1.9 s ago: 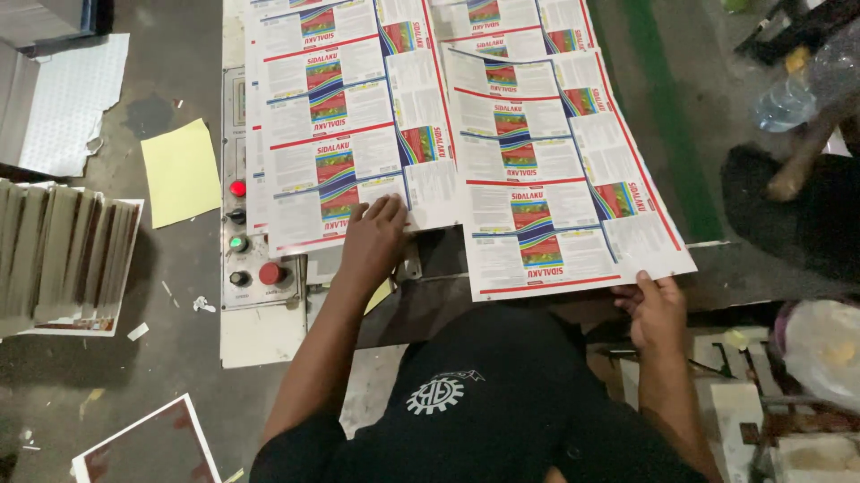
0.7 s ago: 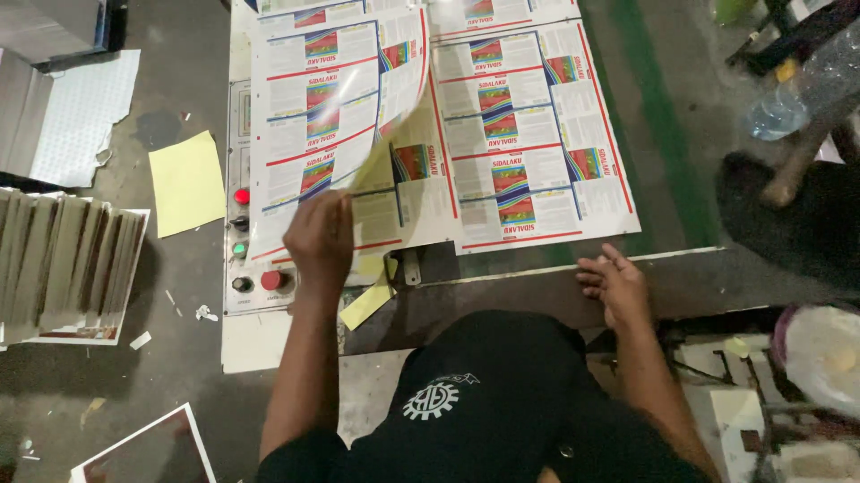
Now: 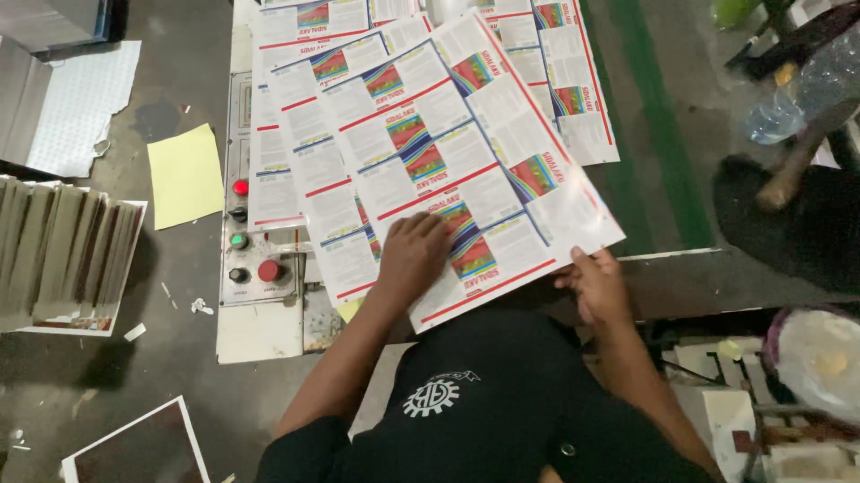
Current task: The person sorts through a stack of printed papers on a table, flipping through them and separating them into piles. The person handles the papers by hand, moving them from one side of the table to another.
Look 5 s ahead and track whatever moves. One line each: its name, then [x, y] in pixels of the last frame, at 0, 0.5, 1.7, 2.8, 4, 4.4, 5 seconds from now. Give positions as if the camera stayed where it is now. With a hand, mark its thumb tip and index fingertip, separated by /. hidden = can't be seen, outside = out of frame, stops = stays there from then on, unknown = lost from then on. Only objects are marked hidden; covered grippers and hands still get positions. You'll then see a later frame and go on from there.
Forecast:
printed label sheet: [457, 168] [563, 177] [532, 137] [506, 39] hidden hidden hidden
printed label sheet: [343, 161] [370, 150] [352, 132] [532, 163] [533, 139] [519, 91] [519, 91]
printed label sheet: [271, 127] [271, 127] [271, 127] [271, 127] [346, 115] [342, 115] [424, 157]
left hand: [451, 243]/[447, 230] [435, 273]/[426, 223] [370, 214]/[373, 193] [396, 221]/[386, 191] [374, 209]/[374, 210] [373, 202]/[373, 197] [481, 262]/[477, 246]
right hand: [576, 250]/[569, 244] [652, 274]/[649, 266] [605, 240]/[603, 229] [634, 270]/[631, 265] [614, 239]/[611, 235] [587, 260]/[583, 247] [554, 244]/[546, 240]

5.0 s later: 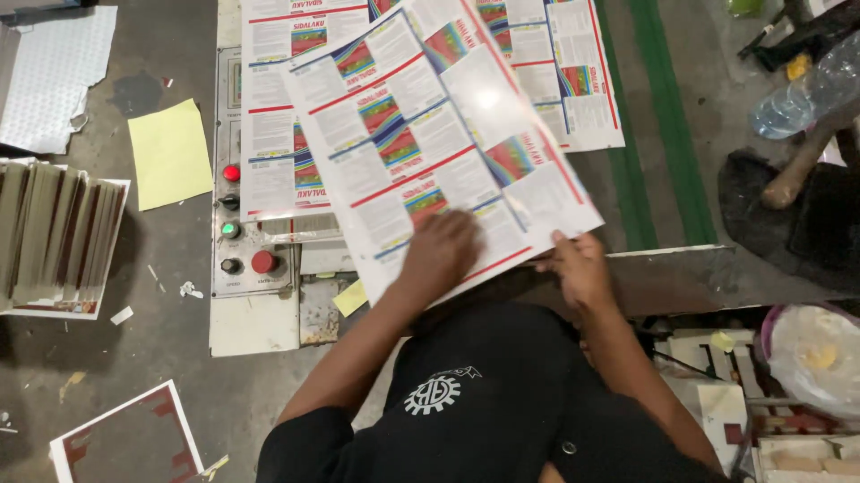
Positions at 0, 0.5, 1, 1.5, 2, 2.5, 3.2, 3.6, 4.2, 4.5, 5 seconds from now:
printed label sheet: [437, 148] [560, 150] [559, 166] [548, 128] [519, 22] [519, 22] [519, 22] [519, 22] hidden hidden hidden
printed label sheet: hidden [394, 158] [346, 148] [343, 117] [389, 140] [469, 155] [554, 169] [550, 163] [545, 96] stops
printed label sheet: [285, 114] [285, 114] [285, 114] [285, 114] [285, 114] [285, 114] [331, 91] [338, 91] [333, 88] [413, 155] [505, 148]
left hand: [483, 252]/[479, 236] [391, 204]/[358, 172] [327, 204]/[319, 185] [371, 229]/[372, 219] [448, 254]/[450, 235] [429, 213]/[425, 193] [365, 182]/[367, 176] [349, 157]/[337, 160] [356, 178]/[357, 179] [490, 263]/[495, 244] [400, 207]/[393, 185]
right hand: [557, 234]/[548, 229] [656, 252]/[654, 246] [650, 263]/[647, 260] [620, 226]/[618, 220] [558, 246]/[553, 231] [575, 233]/[569, 226] [638, 269]/[632, 263] [633, 267]/[627, 264] [603, 251]/[607, 235] [528, 254]/[513, 239] [610, 245]/[604, 243]

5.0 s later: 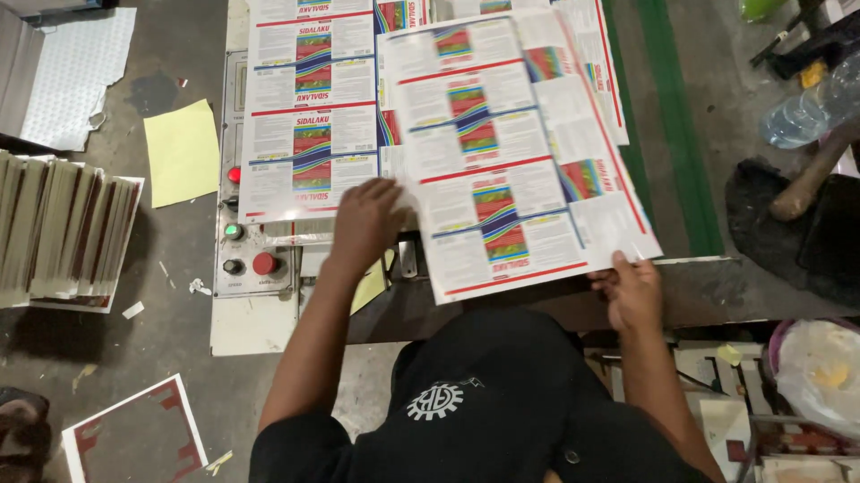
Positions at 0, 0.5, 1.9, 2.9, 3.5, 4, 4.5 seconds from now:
printed label sheet: [511, 154] [564, 177] [535, 35] [535, 35] [535, 35] hidden hidden
printed label sheet: [329, 101] [339, 98] [402, 136] [573, 185] [569, 182] [524, 27] [524, 27]
printed label sheet: hidden hidden [284, 128] [357, 101] [374, 107] [371, 111] [432, 171]
left hand: [406, 211]/[399, 189] [364, 189]/[368, 192] [478, 246]/[481, 230] [393, 205]/[389, 199] [404, 192]/[396, 197] [400, 196]/[396, 197] [518, 276]/[510, 263]
right hand: [617, 253]/[611, 250] [657, 277]/[651, 270] [554, 262]/[549, 244] [659, 286]/[655, 275] [651, 291]/[644, 282] [627, 252]/[631, 238] [541, 251]/[532, 244]

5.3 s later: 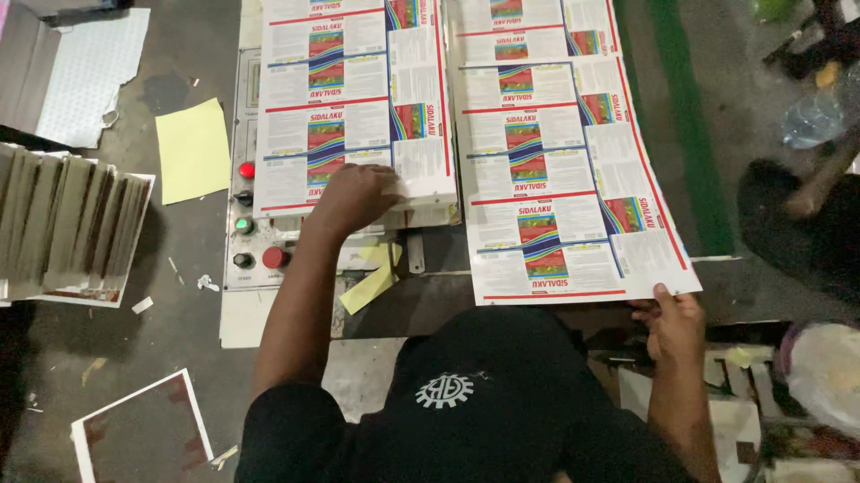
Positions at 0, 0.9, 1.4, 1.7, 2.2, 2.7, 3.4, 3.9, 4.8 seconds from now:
printed label sheet: [564, 181] [575, 150] [565, 94] [565, 94] [565, 94] hidden hidden hidden hidden
printed label sheet: [352, 97] [357, 92] [351, 104] [426, 149] [546, 150] [581, 176] [553, 145] [531, 32] [531, 32]
printed label sheet: hidden hidden [423, 174] [307, 139] [376, 135] [366, 94] [364, 109] [401, 132] [560, 170]
left hand: [403, 200]/[397, 188] [377, 175]/[378, 175] [363, 175]/[367, 173] [509, 268]/[506, 251] [453, 237]/[437, 201] [356, 194]/[359, 182] [373, 191]/[369, 180] [448, 237]/[449, 214] [407, 202]/[396, 177]
right hand: [657, 285]/[655, 278] [640, 253]/[636, 248] [599, 264]/[595, 248] [520, 263]/[512, 253] [633, 263]/[631, 259] [670, 289]/[669, 284] [625, 251]/[624, 248] [571, 251]/[564, 233] [665, 276]/[662, 271]

